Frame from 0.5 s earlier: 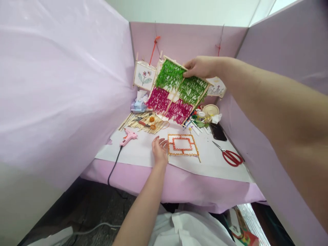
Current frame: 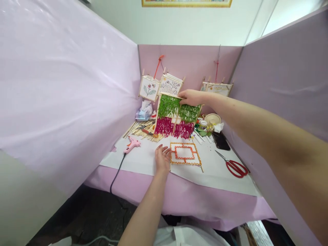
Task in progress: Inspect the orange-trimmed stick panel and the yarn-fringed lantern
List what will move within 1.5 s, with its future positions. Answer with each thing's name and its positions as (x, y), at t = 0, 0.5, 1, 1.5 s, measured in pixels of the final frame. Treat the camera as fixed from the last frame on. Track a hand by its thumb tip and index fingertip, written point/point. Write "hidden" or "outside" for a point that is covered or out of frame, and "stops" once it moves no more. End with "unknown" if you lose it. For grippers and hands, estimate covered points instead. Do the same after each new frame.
green and magenta yarn-fringed lantern: (177, 117) (168, 123) (168, 130) (166, 131)
left hand: (162, 146)/(161, 145) (147, 146)/(156, 143) (147, 145)/(152, 141) (143, 145)/(149, 140)
right hand: (179, 104)/(178, 104) (171, 112)/(170, 112) (171, 119)/(169, 119) (176, 126)/(177, 128)

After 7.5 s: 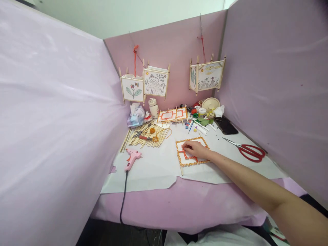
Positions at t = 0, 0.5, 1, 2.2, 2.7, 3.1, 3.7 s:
orange-trimmed stick panel: (194, 152) (194, 152) (194, 152) (197, 144) (186, 127) stops
right hand: (186, 149)/(183, 150) (197, 137)/(193, 136) (204, 135)/(200, 132) (206, 131)/(203, 129) (205, 133)/(200, 129) (204, 134)/(199, 131) (204, 136)/(201, 133)

